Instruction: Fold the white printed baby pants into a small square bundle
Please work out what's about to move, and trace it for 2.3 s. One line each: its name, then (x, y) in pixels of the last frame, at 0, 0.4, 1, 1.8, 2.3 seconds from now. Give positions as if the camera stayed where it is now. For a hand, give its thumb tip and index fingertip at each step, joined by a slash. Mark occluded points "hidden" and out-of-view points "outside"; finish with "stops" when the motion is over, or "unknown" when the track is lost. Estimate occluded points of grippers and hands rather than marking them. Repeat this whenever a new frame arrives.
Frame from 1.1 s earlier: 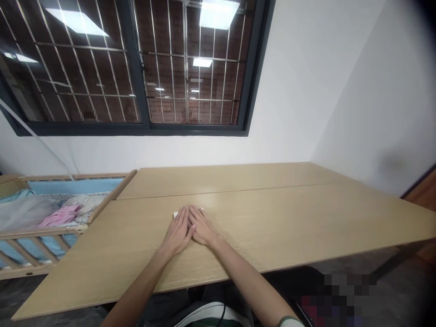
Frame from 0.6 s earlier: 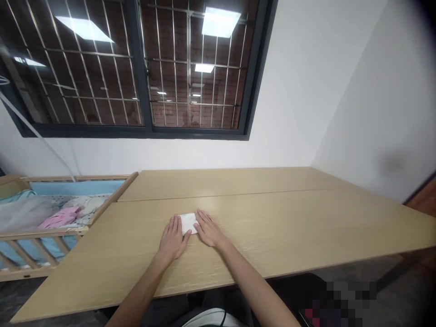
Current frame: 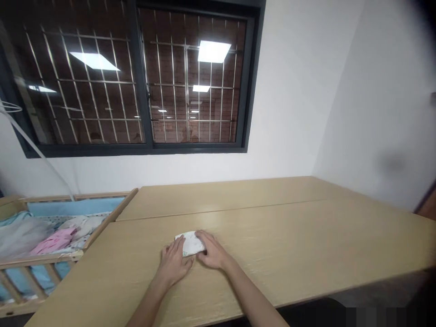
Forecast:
left hand: (188, 256)/(186, 238) (182, 240)/(182, 237) (186, 251)/(185, 247) (200, 280)/(203, 264) (201, 279)/(204, 254)
right hand: (201, 254)/(195, 233) (201, 238)/(204, 229) (202, 234)/(207, 229) (190, 254)/(180, 249) (191, 237)/(186, 229)

